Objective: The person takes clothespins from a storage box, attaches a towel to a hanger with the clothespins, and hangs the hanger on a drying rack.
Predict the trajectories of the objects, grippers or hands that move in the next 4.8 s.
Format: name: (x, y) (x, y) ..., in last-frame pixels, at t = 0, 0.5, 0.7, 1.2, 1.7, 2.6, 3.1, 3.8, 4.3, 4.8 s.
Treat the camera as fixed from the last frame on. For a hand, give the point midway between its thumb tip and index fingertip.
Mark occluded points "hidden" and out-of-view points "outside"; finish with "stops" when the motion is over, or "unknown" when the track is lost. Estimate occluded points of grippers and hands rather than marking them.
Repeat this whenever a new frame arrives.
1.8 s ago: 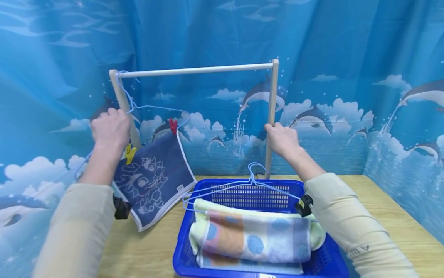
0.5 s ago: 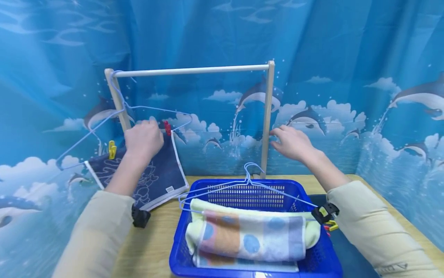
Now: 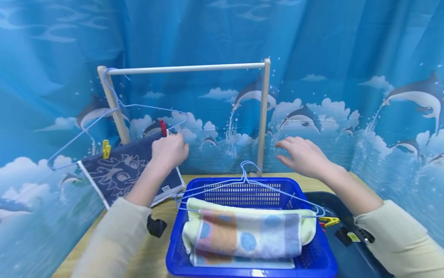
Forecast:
light blue wire hanger: (245, 188) (245, 188) (245, 188) (245, 188) (245, 187) (245, 187) (244, 183) (246, 173) (244, 166) (243, 163)
striped polka-dot towel: (247, 236) (247, 236) (247, 236) (247, 236) (247, 236) (248, 237) (249, 235) (248, 230) (247, 227) (247, 226)
left hand: (183, 144) (211, 159) (217, 164) (229, 175) (227, 188) (218, 187) (216, 181) (216, 169) (212, 161) (210, 159)
right hand: (276, 153) (297, 185) (305, 198) (306, 221) (309, 232) (313, 237) (314, 239) (315, 239) (312, 228) (304, 216)

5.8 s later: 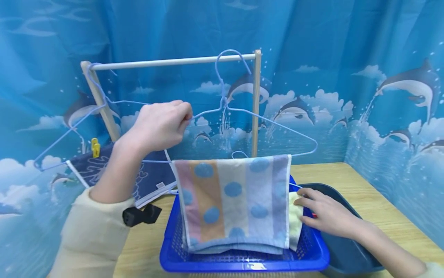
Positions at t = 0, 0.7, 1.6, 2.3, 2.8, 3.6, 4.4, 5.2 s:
light blue wire hanger: (225, 124) (228, 130) (228, 134) (228, 136) (228, 136) (228, 137) stops
left hand: (187, 123) (193, 130) (196, 134) (195, 136) (195, 138) (196, 139) stops
right hand: (296, 213) (296, 213) (310, 195) (312, 195) (311, 196) (313, 208) (314, 212) unknown

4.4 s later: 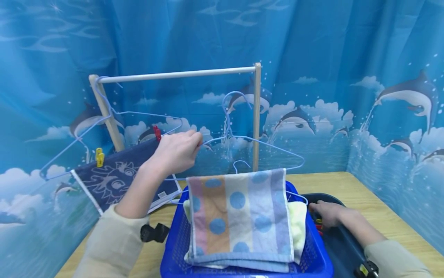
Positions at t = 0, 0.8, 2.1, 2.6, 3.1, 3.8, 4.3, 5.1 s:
yellow clothespin: (319, 222) hidden (322, 201) (322, 188) (326, 183) (325, 175) (312, 172) (298, 168)

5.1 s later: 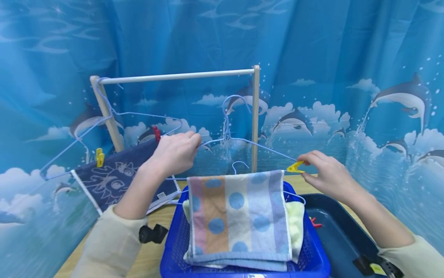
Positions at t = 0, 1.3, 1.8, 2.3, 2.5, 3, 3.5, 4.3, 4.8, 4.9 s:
yellow clothespin: (296, 168) (286, 170) (286, 170) (284, 171) stops
right hand: (299, 169) (292, 173) (292, 172) (289, 172) (289, 171) (287, 172) (284, 174) (280, 174) (293, 172) (298, 171)

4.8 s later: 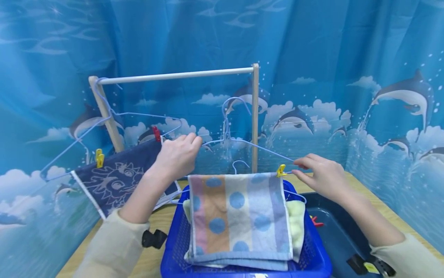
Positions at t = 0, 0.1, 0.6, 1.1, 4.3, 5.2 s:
red clothespin: (317, 222) (317, 222) (317, 222) (317, 222) hidden (314, 202)
right hand: (293, 171) (298, 170) (316, 179) (315, 203) unknown

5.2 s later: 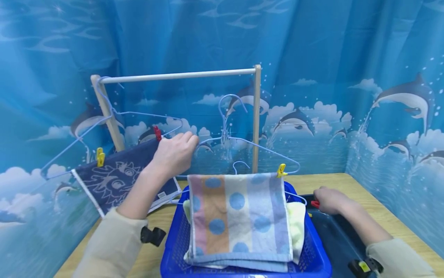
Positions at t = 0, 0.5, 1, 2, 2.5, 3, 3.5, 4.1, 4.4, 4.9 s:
red clothespin: (315, 204) (316, 196) (321, 185) (323, 173) (309, 174) (282, 179) (266, 174) (244, 180) (234, 177) (219, 174)
right hand: (321, 206) (320, 199) (321, 190) (324, 176) (311, 176) (282, 177) (265, 175) (243, 180) (234, 178) (219, 176)

